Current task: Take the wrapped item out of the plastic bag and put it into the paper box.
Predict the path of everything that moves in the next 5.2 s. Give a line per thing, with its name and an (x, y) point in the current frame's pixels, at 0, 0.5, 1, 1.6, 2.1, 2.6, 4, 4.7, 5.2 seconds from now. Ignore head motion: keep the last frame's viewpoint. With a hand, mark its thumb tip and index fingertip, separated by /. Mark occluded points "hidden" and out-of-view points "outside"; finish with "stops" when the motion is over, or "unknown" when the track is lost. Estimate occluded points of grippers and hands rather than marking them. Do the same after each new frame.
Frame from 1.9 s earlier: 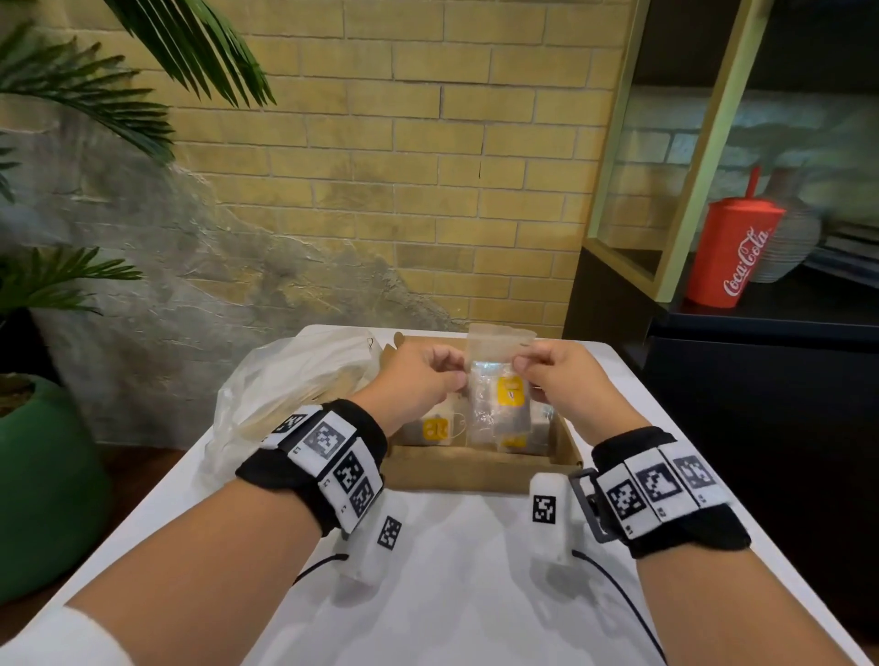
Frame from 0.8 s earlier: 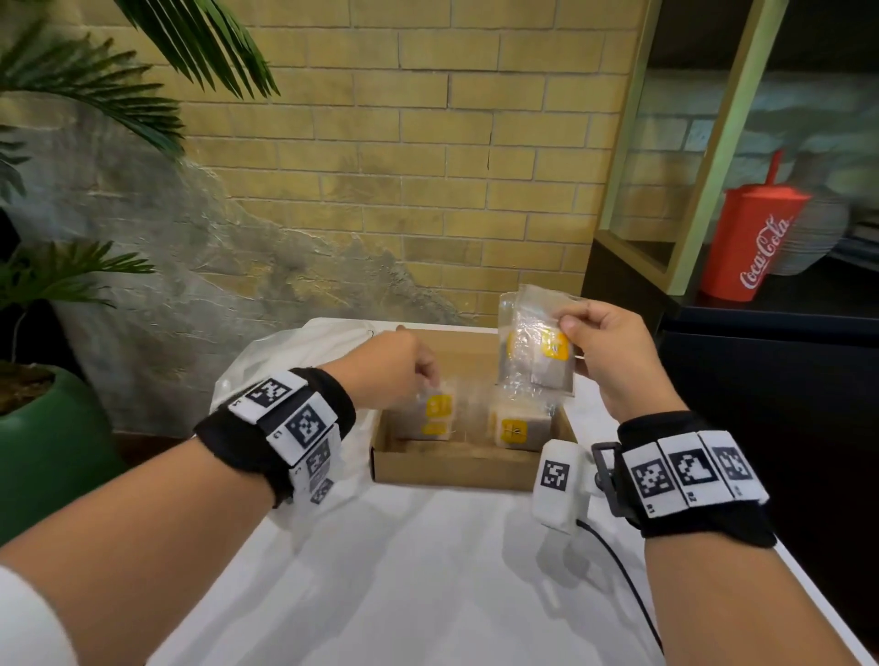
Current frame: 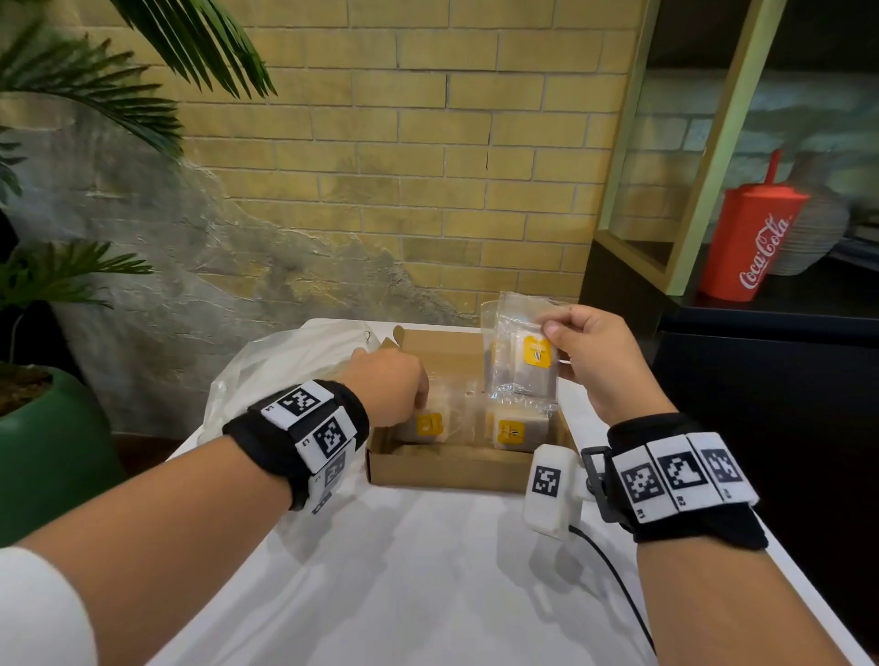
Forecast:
bunch of wrapped tea bags: (522, 352) (510, 348) (473, 309) (439, 293) (412, 283) (423, 288) (515, 309) (532, 303) (526, 308)
wrapped tea bag with yellow tag: hidden hidden hidden (492, 295) (506, 402) (508, 423) stops
wrapped tea bag with yellow tag: hidden hidden hidden hidden hidden hidden (449, 309) (419, 418) (419, 419)
left hand: (403, 390)/(424, 404) (520, 349)/(508, 322) (492, 326)/(491, 317) (464, 311)/(462, 294) (435, 294)/(428, 283) (447, 301)/(442, 290) (455, 322)/(451, 329) (395, 387)/(423, 399) (427, 396)/(438, 391)
right hand: (546, 324)/(529, 318) (535, 322)/(516, 320) (474, 343)/(472, 315) (514, 320)/(503, 314) (528, 388)/(517, 388) (538, 403)/(517, 395) (500, 320)/(499, 311) (520, 313)/(519, 300) (514, 318)/(512, 306)

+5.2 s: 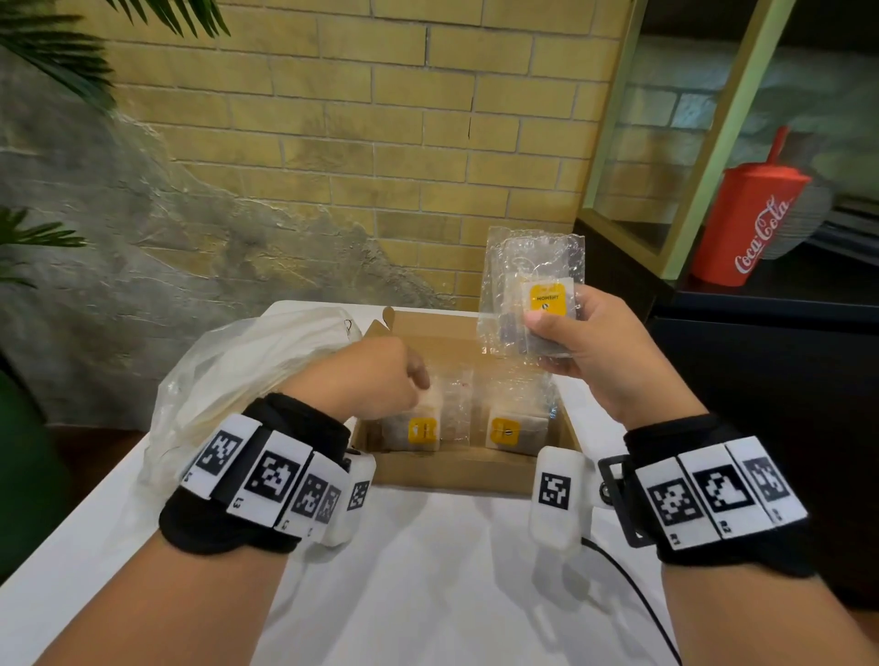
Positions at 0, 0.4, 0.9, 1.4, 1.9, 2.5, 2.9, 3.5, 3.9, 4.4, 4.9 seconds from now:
bunch of wrapped tea bags: (536, 295) (499, 304) (446, 287) (430, 279) (437, 288) (457, 312) (430, 431) (418, 428) (431, 429) (427, 425) (412, 426)
wrapped tea bag with yellow tag: hidden hidden (523, 311) (519, 418) (519, 430) (519, 432) hidden hidden hidden hidden hidden
wrapped tea bag with yellow tag: hidden hidden hidden hidden hidden (509, 331) (509, 436) (515, 435) (499, 428) (502, 430) (513, 432)
left hand: (420, 394)/(431, 387) (496, 352)/(504, 327) (456, 319)/(456, 307) (439, 307)/(440, 293) (446, 318)/(450, 300) (451, 323)/(468, 327) (409, 426)/(428, 429) (398, 393)/(425, 412) (404, 440)/(403, 456) (402, 419)/(401, 436) (386, 404)/(394, 415)
right hand: (523, 307)/(519, 293) (499, 324)/(487, 313) (525, 328)/(519, 320) (546, 406)/(517, 395) (542, 403)/(517, 404) (505, 341)/(514, 355) (525, 436)/(500, 427) (519, 400)/(505, 400) (483, 434)/(512, 450) (501, 431)/(527, 444) (514, 414)/(517, 434)

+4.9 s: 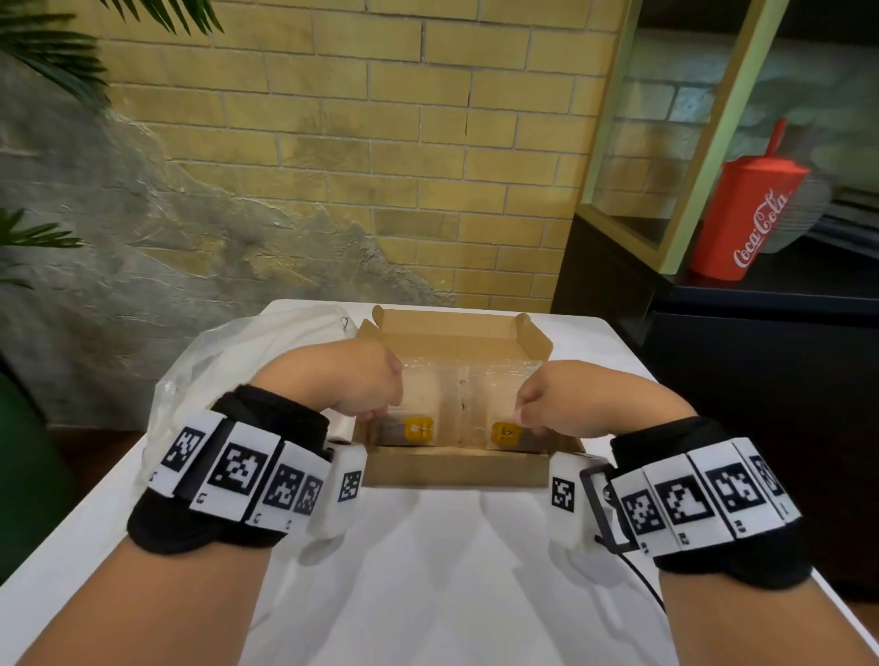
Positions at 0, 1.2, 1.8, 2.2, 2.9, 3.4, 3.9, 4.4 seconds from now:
small bunch of wrapped tea bags: hidden hidden (377, 311) (454, 326) (477, 317) (477, 319) (482, 317) (493, 311)
wrapped tea bag with yellow tag: hidden hidden hidden hidden hidden hidden (326, 354) (390, 295)
left hand: (384, 401)/(392, 413) (279, 381)/(270, 385) (356, 303)/(364, 290) (432, 308)/(430, 294) (323, 413)/(313, 433) (310, 412)/(291, 415) (315, 360)/(325, 345) (356, 322)/(361, 281)
right hand: (512, 411)/(515, 431) (478, 365)/(453, 365) (460, 346)/(447, 304) (450, 335)/(450, 294) (484, 318)/(477, 306) (483, 317)/(476, 305) (492, 314)/(484, 301) (506, 312)/(496, 287)

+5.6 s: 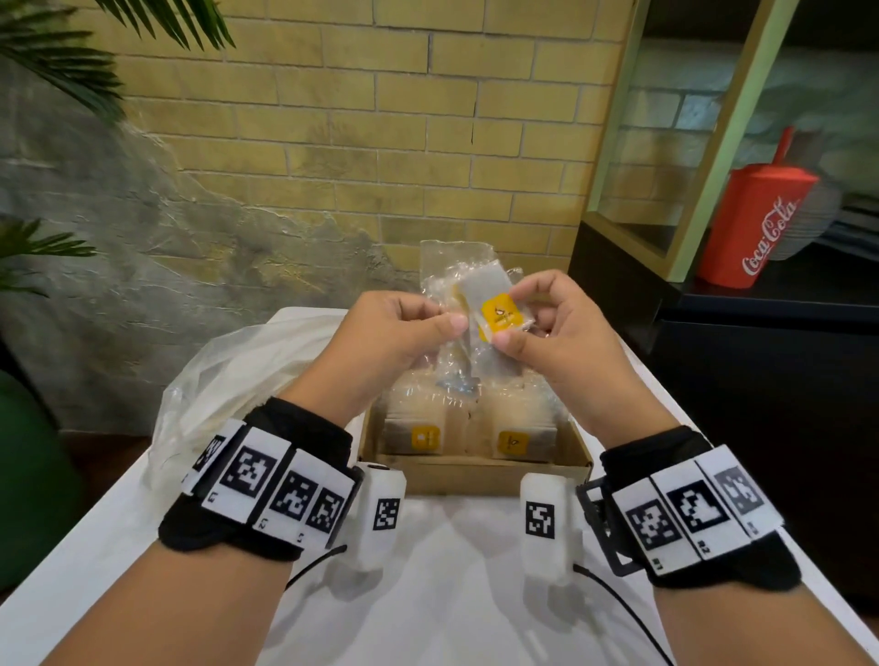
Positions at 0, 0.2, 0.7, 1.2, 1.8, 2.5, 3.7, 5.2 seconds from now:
small bunch of wrapped tea bags: (470, 310) (465, 307) (446, 300) (476, 354) (484, 425) (523, 376) (506, 337) (479, 330)
wrapped tea bag with yellow tag: (494, 308) (487, 298) (530, 292) (502, 382) (507, 435) hidden hidden hidden
left hand: (472, 316)/(463, 332) (461, 313)/(455, 331) (437, 315)/(418, 293) (472, 372)/(477, 370) (446, 421)/(457, 405) (438, 336)/(440, 341) (457, 347)/(447, 350) (490, 346)/(492, 328)
right hand: (489, 336)/(507, 299) (480, 342)/(507, 299) (557, 293)/(555, 288) (489, 352)/(505, 346) (500, 419)/(491, 385) (537, 361)/(536, 366) (524, 328)/(520, 321) (486, 341)/(494, 310)

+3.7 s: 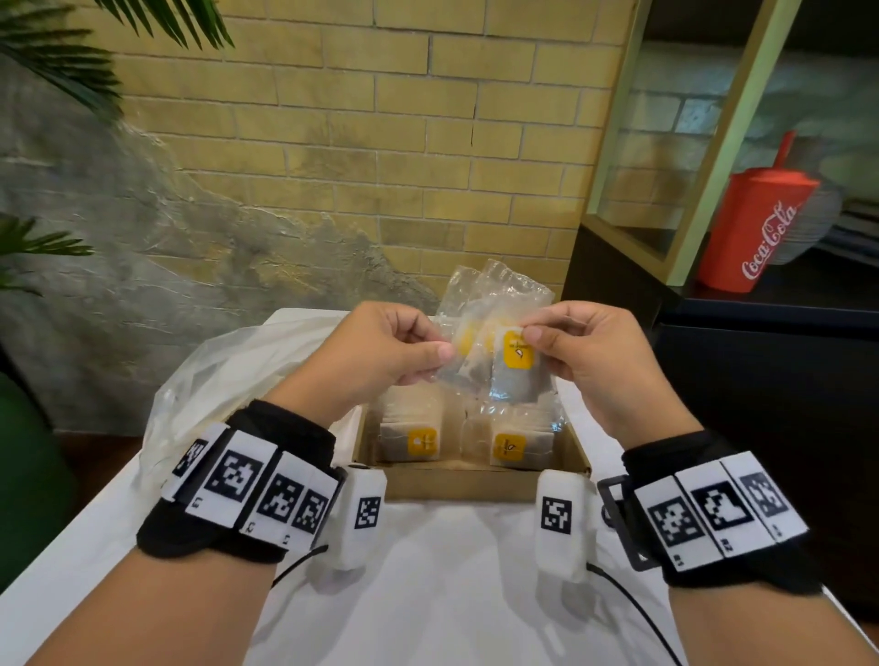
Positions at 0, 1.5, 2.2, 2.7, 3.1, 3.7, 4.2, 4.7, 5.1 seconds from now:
small bunch of wrapped tea bags: (504, 341) (477, 333) (446, 316) (423, 311) (441, 315) (421, 435) (414, 443) (429, 444) (431, 446)
wrapped tea bag with yellow tag: hidden hidden (509, 318) (517, 443) (523, 450) (523, 450) hidden hidden hidden
left hand: (454, 351)/(444, 354) (487, 350)/(490, 332) (450, 311)/(463, 324) (429, 300)/(423, 319) (449, 313)/(448, 329) (403, 421)/(418, 416) (403, 409)/(413, 402) (430, 450)/(398, 470) (421, 443)/(400, 464)
right hand: (522, 332)/(518, 325) (483, 345)/(492, 314) (530, 332)/(536, 328) (535, 445)/(518, 446) (472, 360)/(479, 340) (526, 394)/(520, 386) (534, 420)/(515, 419) (480, 440)/(511, 471) (498, 450)/(527, 463)

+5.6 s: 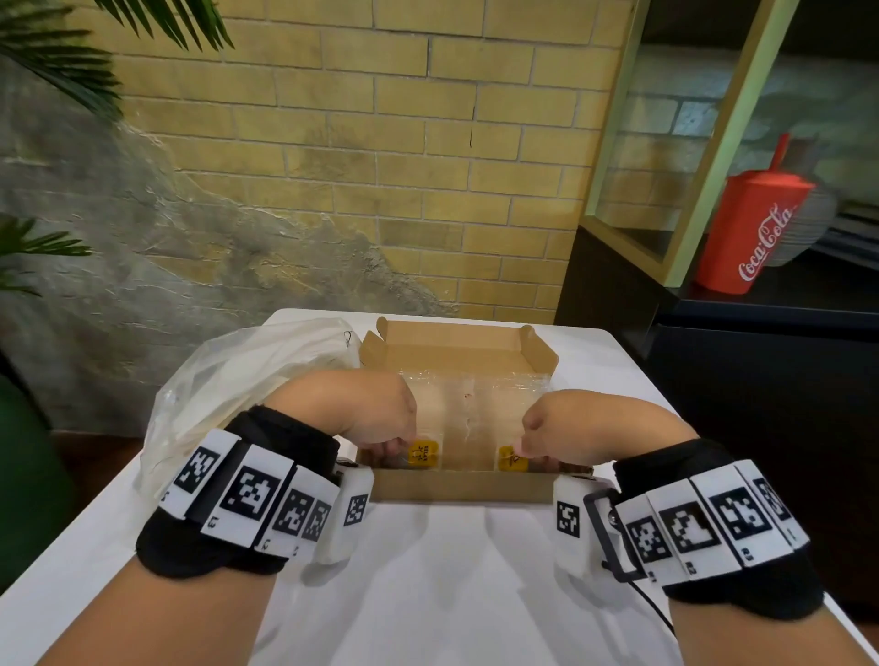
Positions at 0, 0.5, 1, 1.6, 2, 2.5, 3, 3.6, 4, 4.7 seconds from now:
handful of clear-wrapped tea bags: hidden hidden hidden hidden (285, 396) (473, 316) (522, 309) (502, 320) (494, 311) (440, 317)
left hand: (413, 433)/(414, 443) (396, 373)/(401, 380) (288, 418)/(268, 386) (256, 395)/(256, 407) (258, 358)/(263, 378) (437, 301)/(432, 324) (520, 346)/(498, 291) (486, 371)/(497, 300) (457, 363)/(470, 301) (446, 343)/(450, 321)
right hand: (515, 440)/(537, 459) (505, 385)/(510, 397) (422, 391)/(419, 395) (433, 388)/(430, 391) (448, 379)/(445, 388) (478, 315)/(495, 265) (538, 299)/(558, 266) (537, 313)/(543, 278) (538, 307)/(540, 278) (600, 285)/(606, 271)

